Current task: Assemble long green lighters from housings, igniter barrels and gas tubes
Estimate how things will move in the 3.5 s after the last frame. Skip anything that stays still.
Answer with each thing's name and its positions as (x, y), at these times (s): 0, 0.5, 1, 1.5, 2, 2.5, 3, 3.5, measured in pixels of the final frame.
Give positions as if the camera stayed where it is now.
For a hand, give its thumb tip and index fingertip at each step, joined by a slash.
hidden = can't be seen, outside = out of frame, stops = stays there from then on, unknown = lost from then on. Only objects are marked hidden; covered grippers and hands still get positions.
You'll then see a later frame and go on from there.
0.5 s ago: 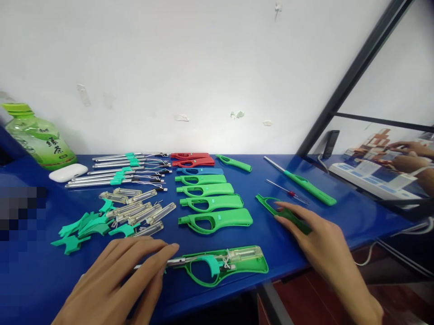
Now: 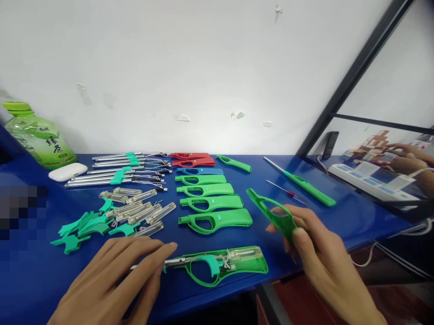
green housing cover half: (277, 218) (221, 262) stops
right hand: (287, 225)/(273, 214) (226, 282)/(218, 244) (218, 280)/(211, 250) (229, 275)/(218, 250) (231, 272)/(220, 254) (242, 269)/(232, 251) (246, 268)/(236, 253) (254, 266)/(235, 249)

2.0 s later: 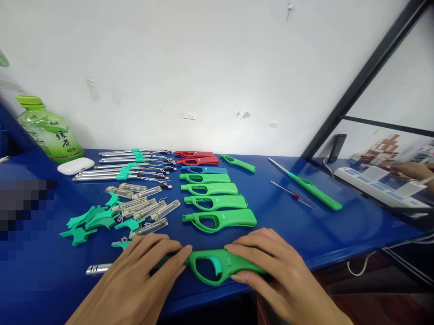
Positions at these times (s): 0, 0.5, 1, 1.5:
right hand: (235, 271)/(224, 252) (246, 268)/(236, 250) (250, 267)/(239, 253) (258, 266)/(238, 248)

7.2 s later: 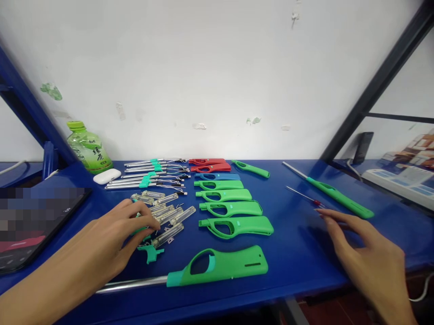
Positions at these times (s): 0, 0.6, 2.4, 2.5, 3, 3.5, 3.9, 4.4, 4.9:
screwdriver with red and clear handle: (315, 202) (315, 202) (373, 256) (358, 250) (347, 246) (345, 245) (343, 241) (309, 234) (308, 232)
left hand: (151, 227)/(155, 232) (149, 229)/(157, 235) (252, 255)/(272, 248) (251, 254)/(270, 256) (283, 270)/(268, 252) (255, 254)/(275, 259) (253, 250)/(269, 235) (256, 247)/(272, 235) (261, 249)/(271, 242)
right hand: (326, 220)/(318, 214) (327, 221)/(320, 213) (385, 244)/(379, 235) (377, 240)/(369, 231) (362, 233)/(352, 226) (359, 230)/(350, 221) (354, 230)/(356, 211) (301, 226)/(300, 208) (297, 222)/(296, 202)

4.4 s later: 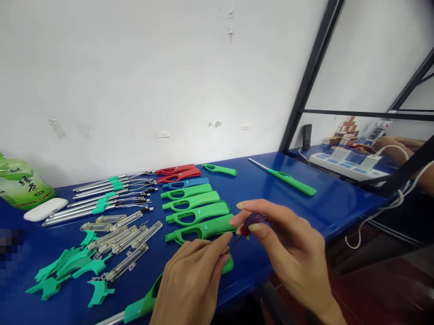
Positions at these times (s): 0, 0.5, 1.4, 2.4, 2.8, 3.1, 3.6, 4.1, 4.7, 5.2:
screwdriver with red and clear handle: (243, 229) (243, 228) (237, 229) (231, 242) (228, 244) (231, 235) (231, 245) (226, 238) (230, 244) (224, 247)
left hand: (220, 249)/(233, 234) (224, 250)/(232, 241) (225, 275)/(228, 257) (214, 278)/(227, 264) (214, 276)/(229, 259) (215, 278)/(227, 257) (216, 279)/(226, 256) (215, 286)/(228, 261) (214, 288)/(226, 262) (216, 285)/(227, 257)
right hand: (243, 222)/(234, 207) (241, 219)/(230, 203) (231, 218)/(219, 202) (218, 241)/(216, 232) (215, 245)/(210, 227) (222, 240)/(222, 220) (226, 240)/(217, 227) (222, 243)/(219, 228) (232, 233)/(219, 226) (219, 252)/(210, 233)

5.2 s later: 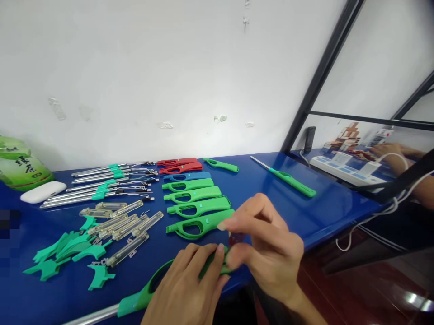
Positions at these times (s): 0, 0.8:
left hand: (215, 276)/(226, 251) (208, 285)/(220, 268)
right hand: (227, 243)/(220, 224) (228, 231)/(226, 217)

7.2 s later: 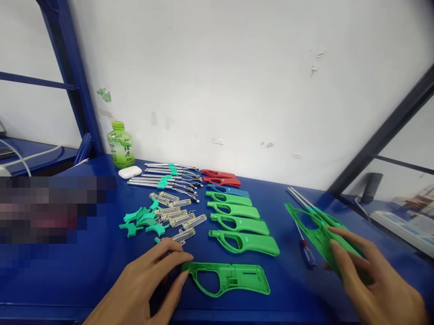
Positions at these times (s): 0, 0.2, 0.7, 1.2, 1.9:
green housing cover half: (324, 240) (301, 226) (282, 235) stops
left hand: (191, 268)/(194, 258) (172, 252)/(182, 247) (160, 242)/(167, 234) (150, 234)/(159, 227) (155, 194)/(155, 184)
right hand: (330, 248)/(327, 231) (301, 230)/(293, 224) (283, 235)/(281, 233) (286, 236)/(282, 237) (288, 236)/(281, 236)

